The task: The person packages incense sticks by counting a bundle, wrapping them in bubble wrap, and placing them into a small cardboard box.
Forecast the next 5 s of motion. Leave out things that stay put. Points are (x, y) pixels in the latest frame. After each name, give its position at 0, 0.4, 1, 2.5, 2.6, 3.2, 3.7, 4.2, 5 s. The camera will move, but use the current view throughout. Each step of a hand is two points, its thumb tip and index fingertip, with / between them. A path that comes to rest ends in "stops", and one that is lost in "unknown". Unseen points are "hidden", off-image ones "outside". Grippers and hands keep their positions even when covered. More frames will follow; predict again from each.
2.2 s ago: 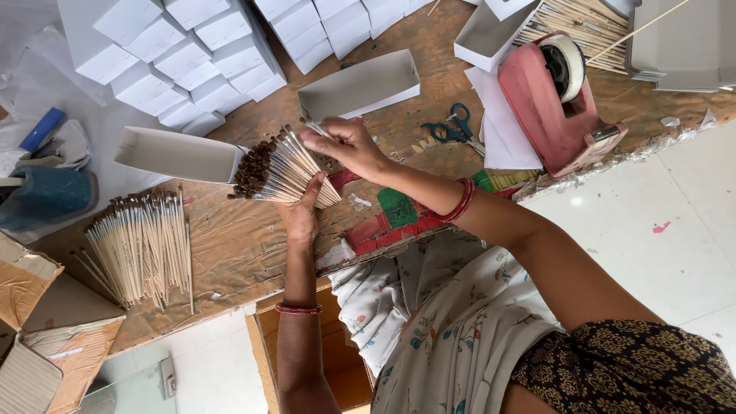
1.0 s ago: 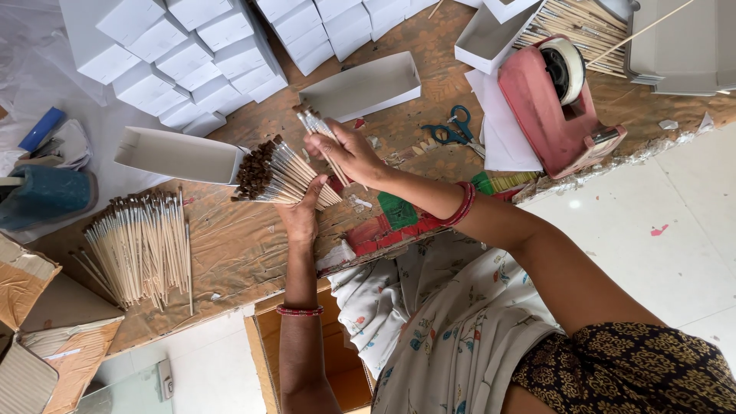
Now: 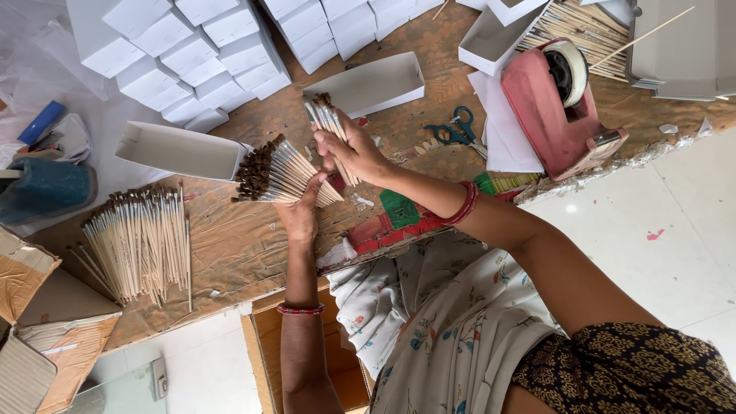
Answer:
bundle of brown-tipped wooden sticks: (284, 176) (284, 178) (282, 178) (282, 177) (283, 176) (286, 176) (287, 177) (262, 182) (278, 183)
small bunch of brown-tipped wooden sticks: (333, 138) (334, 138) (337, 139) (339, 139) (336, 143) (332, 141) (340, 143) (308, 148) (343, 148)
left hand: (322, 177)/(305, 166) (323, 178)/(305, 165) (319, 177)/(305, 165) (318, 173)/(306, 160) (319, 174)/(305, 162) (319, 174)/(304, 162) (321, 175)/(307, 165) (290, 170)/(281, 163) (304, 172)/(295, 168)
right hand: (321, 137)/(313, 127) (318, 142)/(307, 127) (321, 142)/(315, 138) (321, 143)/(314, 136) (316, 155)/(308, 143) (314, 162)/(307, 138) (315, 161)/(311, 144) (311, 169)/(300, 147) outside/(665, 371)

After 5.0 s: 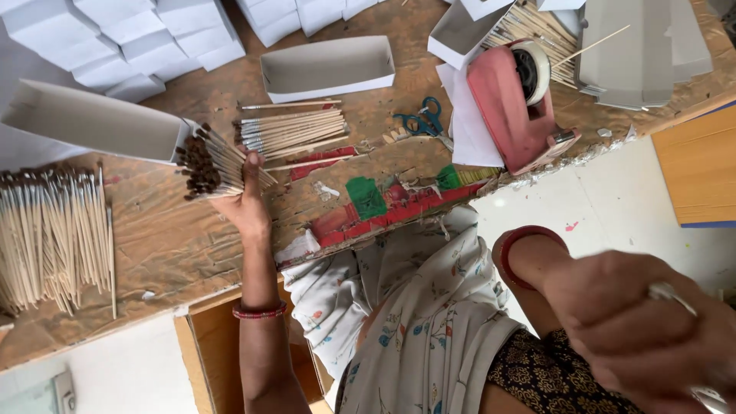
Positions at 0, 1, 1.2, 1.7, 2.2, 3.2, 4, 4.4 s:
bundle of brown-tipped wooden sticks: (221, 167) (225, 161) (226, 162) (226, 162) (226, 162) (224, 161) (232, 150) (227, 145)
open white cardboard box: (328, 69) (328, 69) (328, 69) (328, 69) (328, 69) (328, 69) (328, 69) (342, 38)
left hand: (252, 155)/(241, 150) (260, 149)/(248, 144) (262, 151)/(251, 145) (262, 151)/(250, 144) (264, 150)/(253, 145) (259, 149)/(250, 144) (273, 149)/(260, 138) (264, 150)/(257, 138)
right hand: outside/(625, 370) outside outside (637, 389)/(630, 401) (645, 384)/(645, 399) (590, 380)/(618, 413) (315, 81)/(303, 59) (345, 56)/(328, 42)

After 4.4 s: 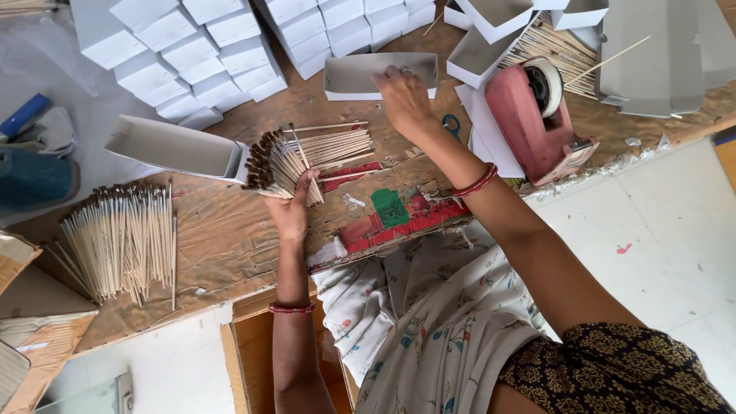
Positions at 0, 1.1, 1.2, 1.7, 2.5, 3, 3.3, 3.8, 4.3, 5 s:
bundle of brown-tipped wooden sticks: (279, 169) (279, 178) stops
small bunch of brown-tipped wooden sticks: hidden hidden hidden (313, 151) (316, 155) (326, 152) (318, 157) (318, 156) (317, 156) (333, 153)
right hand: (382, 92)/(368, 81) (335, 194)/(344, 179) (332, 174)/(335, 170) (307, 163)/(299, 160) (307, 166)/(297, 154) (317, 151)/(305, 144) (304, 171)/(298, 162) (305, 172)/(302, 164) (304, 172)/(302, 168) (311, 165)/(304, 152)

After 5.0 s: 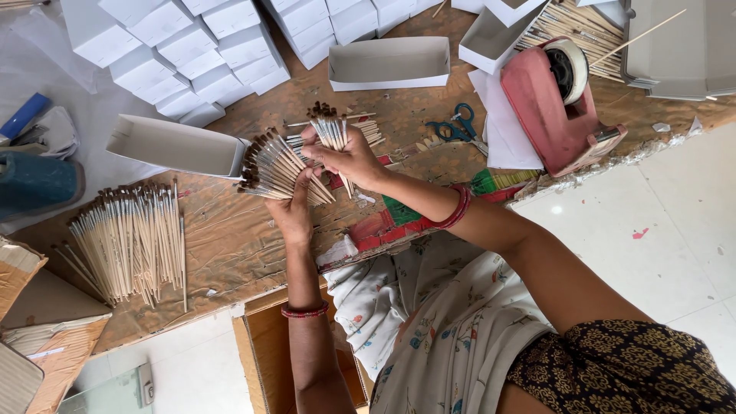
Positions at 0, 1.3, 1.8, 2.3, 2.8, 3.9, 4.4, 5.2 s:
bundle of brown-tipped wooden sticks: (278, 170) (283, 178) (286, 175) (282, 174) (278, 179) (231, 200) hidden hidden
small bunch of brown-tipped wooden sticks: (333, 138) (329, 138) (329, 141) (334, 140) (328, 143) (308, 152) (297, 145) hidden
bundle of brown-tipped wooden sticks: hidden hidden hidden hidden hidden hidden (132, 249) (179, 202)
left hand: (306, 170)/(293, 154) (314, 174)/(305, 164) (313, 174)/(309, 166) (308, 174)/(305, 165) (303, 175)/(292, 160) (244, 194)/(237, 189) (182, 241)/(137, 255) (235, 190)/(208, 173)
right hand: (310, 151)/(303, 138) (307, 157)/(298, 133) (308, 160)/(299, 137) (314, 153)/(306, 135) (308, 160)/(299, 138) (302, 155)/(302, 152) (295, 161)/(280, 128) (283, 147)/(272, 138)

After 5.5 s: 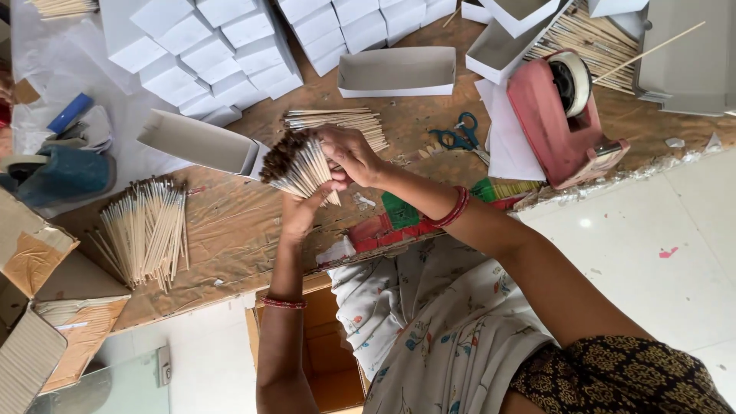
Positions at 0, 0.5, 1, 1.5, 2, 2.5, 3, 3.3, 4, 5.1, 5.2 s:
bundle of brown-tipped wooden sticks: (299, 168) (288, 168) (290, 168) (291, 170) stops
left hand: (331, 183)/(330, 161) (319, 176)/(304, 158) (324, 174)/(310, 159) stops
right hand: (325, 147)/(301, 134) (311, 164)/(304, 145) (315, 157)/(309, 145) (313, 163)/(309, 153) (317, 157)/(310, 147) (314, 165)/(310, 156) (315, 164)/(309, 156) (320, 155)/(314, 141) (313, 166)/(312, 158) stops

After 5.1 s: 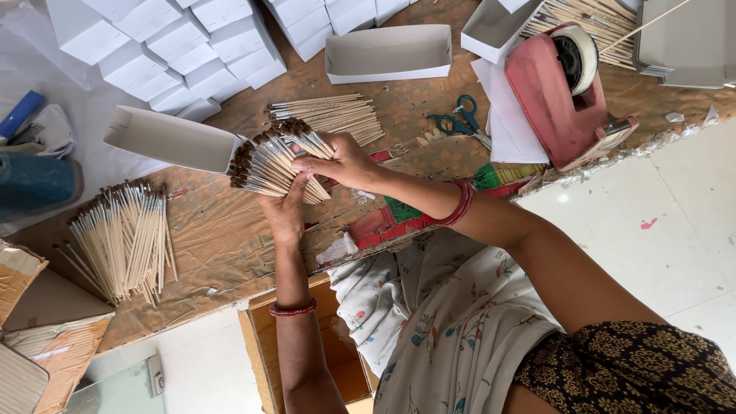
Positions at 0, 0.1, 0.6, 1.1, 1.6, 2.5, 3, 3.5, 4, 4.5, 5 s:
small bunch of brown-tipped wooden sticks: (311, 141) (312, 142) (312, 142) (315, 137) (318, 137) (324, 140) stops
right hand: (299, 164)/(293, 153) (300, 164)/(294, 155) (300, 164)/(297, 154) (303, 157)/(298, 147) (304, 159)/(297, 134) (308, 164)/(301, 145) stops

